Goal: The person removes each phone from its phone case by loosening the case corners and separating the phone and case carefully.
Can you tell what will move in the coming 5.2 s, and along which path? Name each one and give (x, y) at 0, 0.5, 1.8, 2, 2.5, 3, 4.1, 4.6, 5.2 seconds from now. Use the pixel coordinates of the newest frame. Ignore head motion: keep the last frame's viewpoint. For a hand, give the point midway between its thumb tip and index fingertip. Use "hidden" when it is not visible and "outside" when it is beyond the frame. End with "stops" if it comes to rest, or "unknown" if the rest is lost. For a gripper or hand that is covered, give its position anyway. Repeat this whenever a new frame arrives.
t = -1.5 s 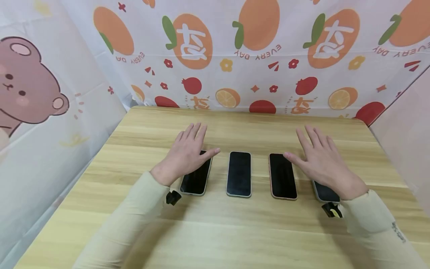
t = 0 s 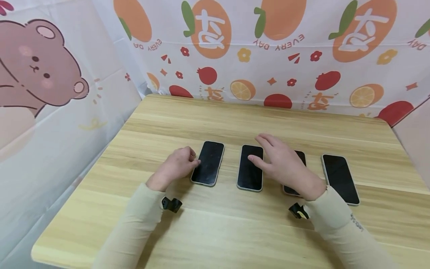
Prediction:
black smartphone: (208, 163) (209, 163) (210, 162) (209, 162) (210, 158) (219, 150) (226, 152) stops
light blue phone case: (208, 164) (209, 163) (210, 162) (209, 163) (210, 159) (219, 151) (226, 152) stops
left hand: (185, 160) (192, 168) (192, 163) (192, 159) (192, 154) (200, 146) (207, 145) stops
right hand: (241, 148) (234, 151) (221, 161) (222, 161) (221, 159) (222, 148) (231, 132) (232, 131) (235, 129)

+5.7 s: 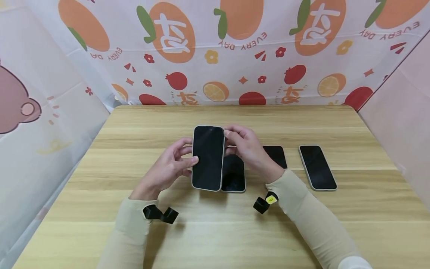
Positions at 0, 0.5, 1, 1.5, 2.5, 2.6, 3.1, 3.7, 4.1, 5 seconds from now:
black smartphone: (208, 158) (207, 151) (207, 146) (207, 145) (205, 144) (205, 144) (206, 143) (205, 141) (206, 139) (216, 138)
light blue phone case: (208, 158) (207, 152) (208, 146) (207, 146) (206, 144) (206, 144) (206, 143) (206, 141) (205, 139) (199, 142)
left hand: (187, 151) (186, 147) (187, 141) (186, 141) stops
right hand: (210, 132) (209, 143) (210, 161) (211, 168) (211, 166) (211, 166) (214, 163) (213, 158) (211, 154) (217, 153)

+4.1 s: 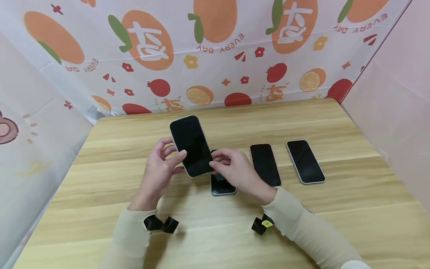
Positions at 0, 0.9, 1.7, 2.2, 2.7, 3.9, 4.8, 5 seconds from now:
black smartphone: (191, 146) (202, 144) (221, 131) (231, 123) (231, 123) (232, 129) stops
light blue phone case: (191, 146) (183, 150) (181, 157) (178, 162) (177, 168) (175, 174) stops
left hand: (172, 145) (170, 147) (160, 153) (158, 157) (158, 162) (156, 169) (155, 164) (158, 159)
right hand: (198, 161) (205, 159) (222, 143) (230, 134) (228, 132) (228, 137) (231, 131) (232, 131)

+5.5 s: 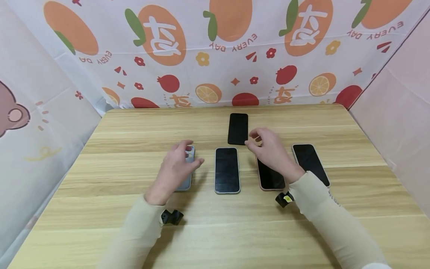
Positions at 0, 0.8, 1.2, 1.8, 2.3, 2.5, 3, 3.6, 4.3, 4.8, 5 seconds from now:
black smartphone with silver edge: (227, 170) (227, 170) (229, 170) (230, 170) (232, 167) (232, 167) (233, 164) (233, 161) stops
light blue phone case: (227, 170) (227, 170) (229, 171) (230, 170) (232, 168) (232, 167) (233, 164) (232, 161) stops
left hand: (186, 152) (213, 166) (216, 169) (215, 167) (215, 160) (215, 159) (215, 157) (214, 152) stops
right hand: (236, 139) (229, 151) (229, 152) (227, 157) (229, 154) (231, 148) (232, 141) (232, 134) stops

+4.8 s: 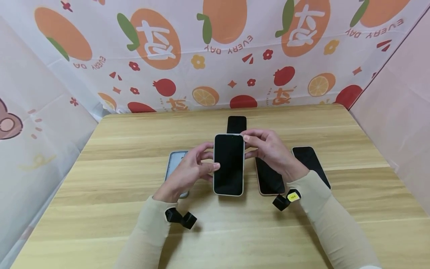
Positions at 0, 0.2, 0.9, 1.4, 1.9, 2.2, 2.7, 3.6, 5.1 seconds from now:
black smartphone with silver edge: (228, 164) (228, 165) (229, 165) (229, 166) (228, 166) (228, 164) (226, 155) (226, 153) (221, 150)
light blue phone case: (228, 165) (228, 165) (230, 165) (229, 166) (229, 166) (229, 164) (227, 155) (226, 153) (222, 150)
left hand: (209, 155) (209, 156) (210, 155) (209, 156) (208, 155) (209, 154) (205, 146) (204, 144) (200, 143)
right hand: (230, 137) (228, 138) (229, 135) (228, 137) (228, 137) (228, 136) (226, 159) (226, 171) (218, 169)

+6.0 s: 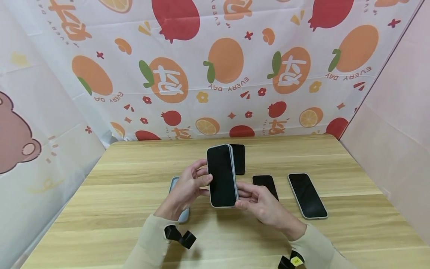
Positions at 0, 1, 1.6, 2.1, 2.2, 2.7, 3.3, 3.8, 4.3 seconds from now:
black smartphone with silver edge: (222, 176) (222, 175) (222, 172) (224, 172) (223, 172) (224, 172) (227, 173) (230, 172) (240, 165)
right hand: (220, 194) (226, 188) (228, 190) (232, 191) (230, 190) (228, 188) (228, 187) (232, 185) (242, 178)

